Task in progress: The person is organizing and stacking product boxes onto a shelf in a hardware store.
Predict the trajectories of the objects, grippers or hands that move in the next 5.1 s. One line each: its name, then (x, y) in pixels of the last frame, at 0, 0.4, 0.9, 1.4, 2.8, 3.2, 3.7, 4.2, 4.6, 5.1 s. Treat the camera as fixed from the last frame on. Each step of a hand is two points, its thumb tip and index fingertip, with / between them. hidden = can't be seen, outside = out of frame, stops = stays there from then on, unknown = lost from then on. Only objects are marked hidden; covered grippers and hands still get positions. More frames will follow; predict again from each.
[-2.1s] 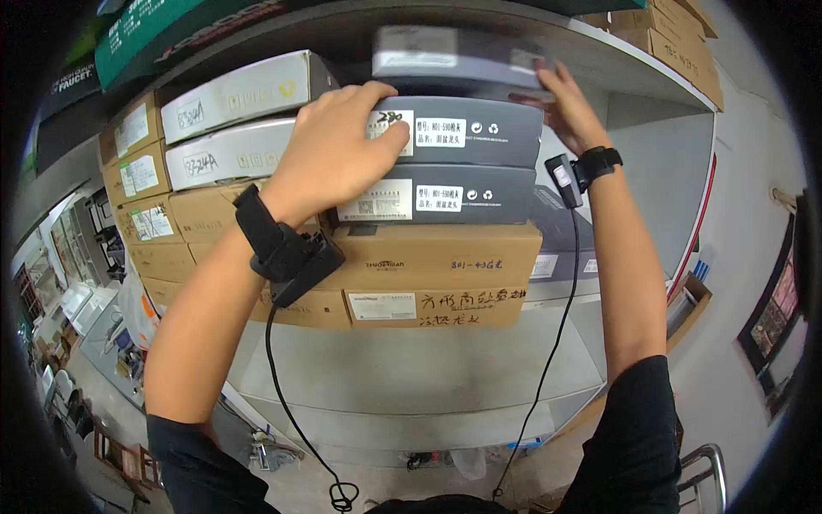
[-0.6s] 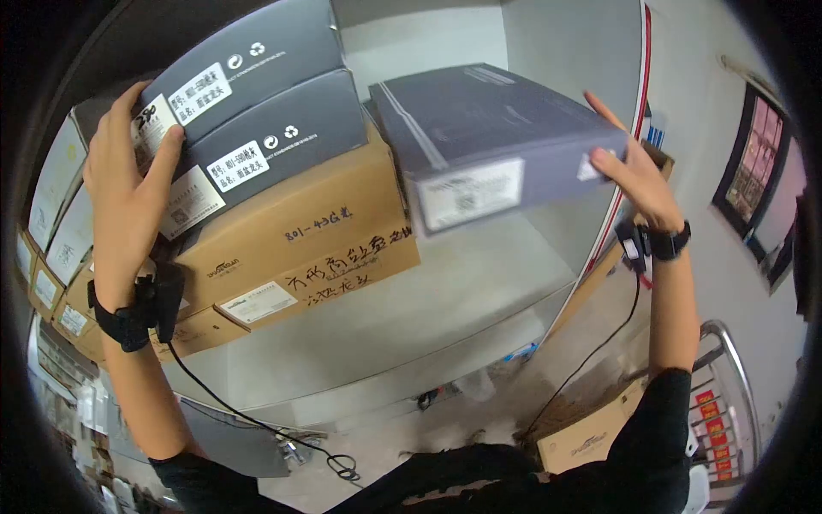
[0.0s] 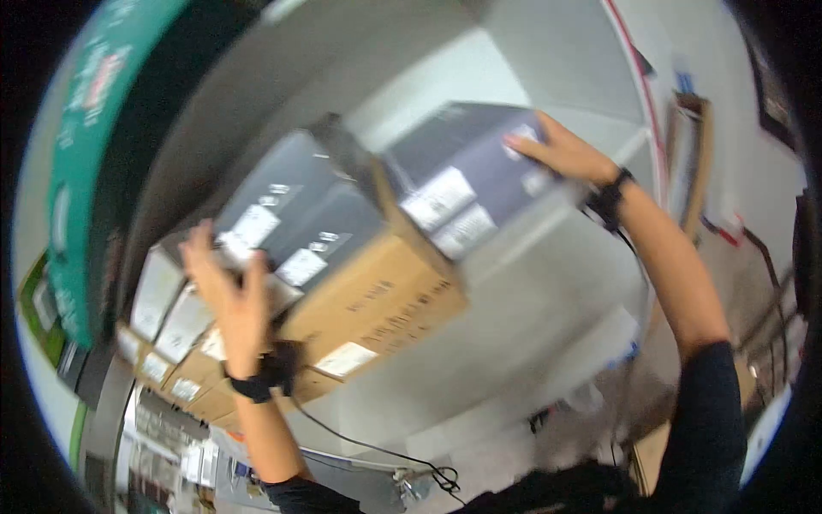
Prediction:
purple-gray product box: (462, 161) (495, 166) stops
brown cardboard box marked 304-317: hidden hidden (684, 458) (684, 458) (705, 444) (720, 440) (691, 444) (658, 498) (635, 468) (546, 498)
left hand: (277, 256)/(229, 223) (445, 457)/(460, 443) (506, 488)/(513, 483) (579, 476)/(583, 476) (686, 424)/(687, 431) (701, 406)/(705, 413) (669, 419)/(684, 410) (639, 479)/(684, 413) (630, 487)/(667, 453) outside/(561, 475)
right hand: (538, 157)/(535, 130) (672, 362)/(664, 366) unknown

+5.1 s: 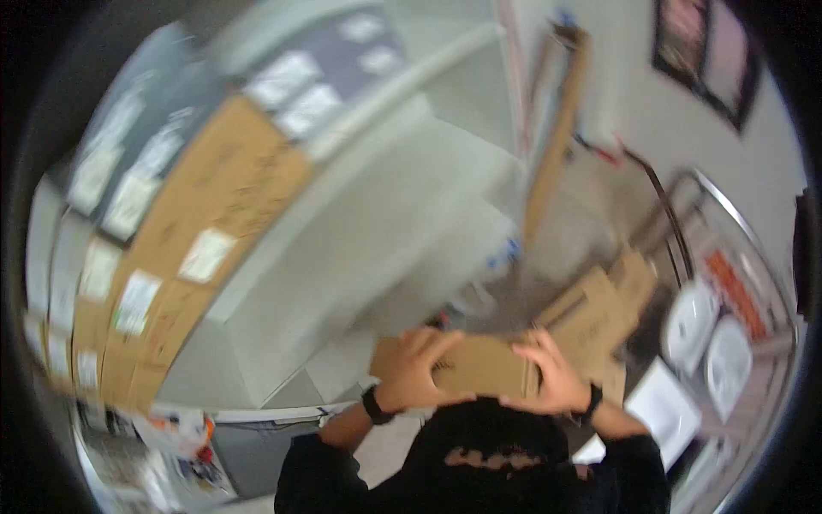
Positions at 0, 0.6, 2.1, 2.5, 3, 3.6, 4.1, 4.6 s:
brown cardboard box marked 304-317: (456, 366) (421, 423) (123, 85) (108, 66) (98, 43) (83, 83) (89, 91) (96, 89)
left hand: (467, 392)/(459, 334) (356, 433)/(337, 403) unknown
right hand: (503, 399)/(513, 347) (469, 482)/(513, 415) outside unknown

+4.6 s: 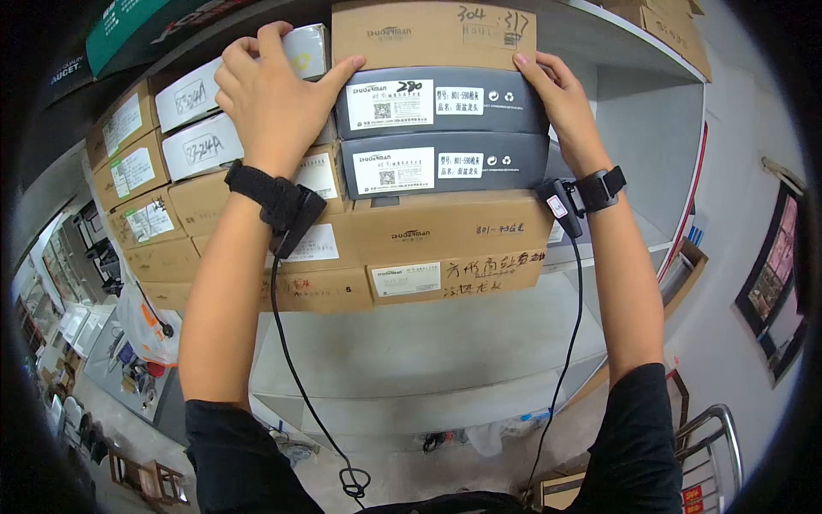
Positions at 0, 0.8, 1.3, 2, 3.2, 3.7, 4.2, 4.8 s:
brown cardboard box marked 801-49: (561, 493) (561, 493) (561, 493) (588, 496) (610, 483) (635, 440) (670, 311) (621, 198)
left hand: (355, 61)/(288, 21) (341, 377)/(340, 378) (455, 472)/(456, 475) (485, 495)/(480, 496) (584, 466)/(573, 475) (589, 447)/(584, 440) (621, 388)/(613, 350) (624, 219)/(622, 215)
right hand: (521, 57)/(521, 56) (684, 405)/(676, 401) outside outside (612, 505)/(597, 504) (630, 488)/(624, 483) (720, 359)/(703, 346) (697, 233)/(675, 214)

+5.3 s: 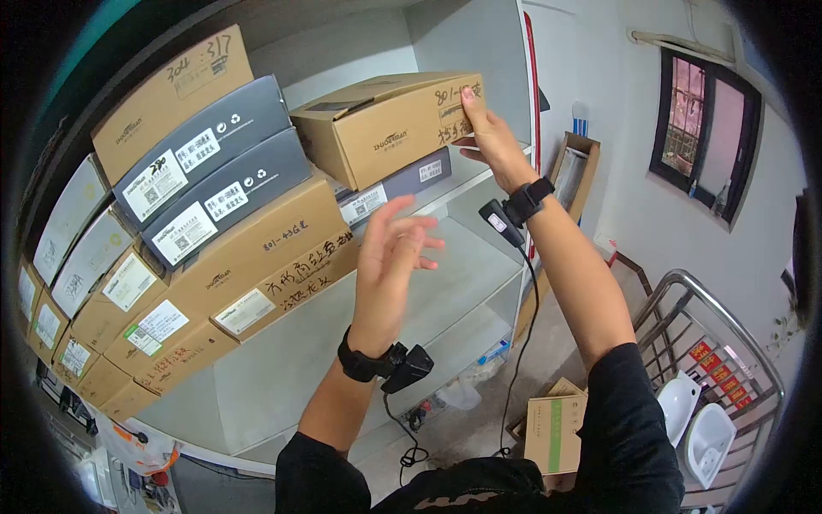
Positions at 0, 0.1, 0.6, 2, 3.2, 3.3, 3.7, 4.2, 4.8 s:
brown cardboard box marked 801-49: (389, 126) (389, 128) (394, 124) (339, 117) stops
cardboard box with green stripe: (555, 433) (555, 433) (555, 433) (555, 433) (563, 430) (563, 428) (572, 413) (573, 422) (604, 358)
left hand: (415, 225)/(410, 196) (425, 219)/(395, 176) (418, 205)/(369, 161) (416, 400)/(420, 400) (475, 429)/(472, 435) (467, 425)/(467, 431) (503, 428)/(499, 435) (541, 421)/(547, 433) (543, 404)/(544, 366)
right hand: (468, 87)/(451, 113) (467, 89)/(454, 113) (417, 174)/(423, 126) (616, 383)/(616, 379) (576, 459)/(567, 461) (578, 455)/(568, 456) (583, 432)/(580, 432) (583, 428)/(593, 442) (640, 406)/(636, 394)

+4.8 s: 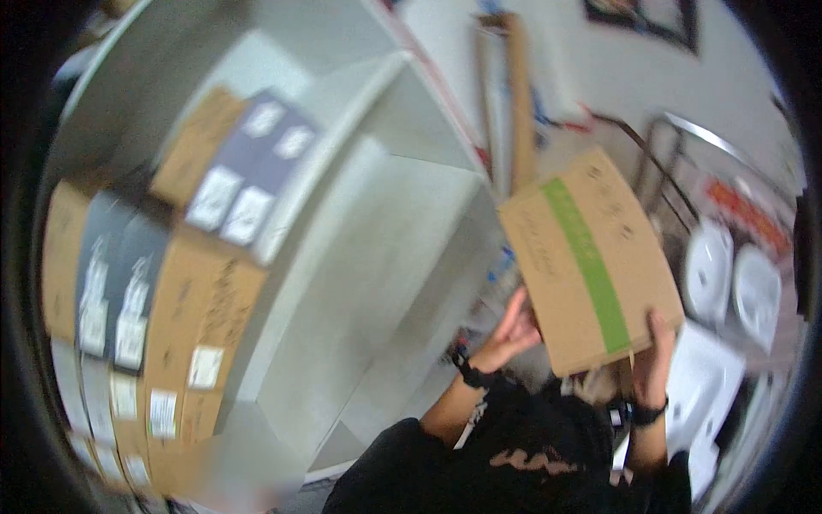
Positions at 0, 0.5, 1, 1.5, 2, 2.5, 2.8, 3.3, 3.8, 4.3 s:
cardboard box with green stripe: (591, 263) (380, 138) (185, 102) (178, 104) (174, 112) (173, 117) (167, 130) stops
left hand: (539, 333)/(530, 283) (429, 319)/(315, 208) (299, 351)/(274, 303) (389, 355)/(392, 328) (379, 371)/(380, 358) (393, 365)/(393, 354) (398, 369)/(398, 357) (454, 352)/(458, 347) (549, 321)/(549, 324) (564, 315)/(552, 317)
right hand: (658, 313)/(653, 291) (551, 121)/(504, 113) (209, 32)/(212, 54) (179, 59)/(215, 81) (189, 112)/(190, 68) (173, 133)/(174, 98) (215, 131)/(211, 114) (650, 289)/(645, 291) (633, 381)/(618, 397) (601, 345)/(608, 349)

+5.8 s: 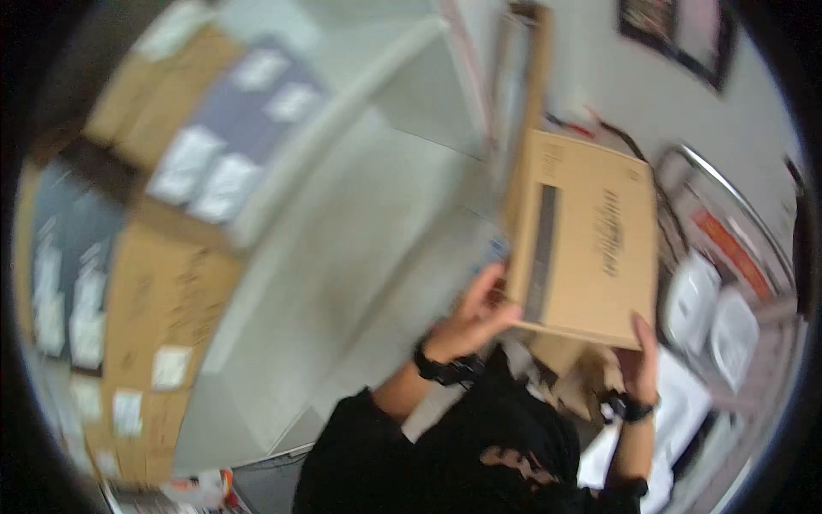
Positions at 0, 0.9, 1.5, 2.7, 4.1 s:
brown cardboard box with black stripe: (584, 238) (113, 31) hidden (123, 26) (112, 51)

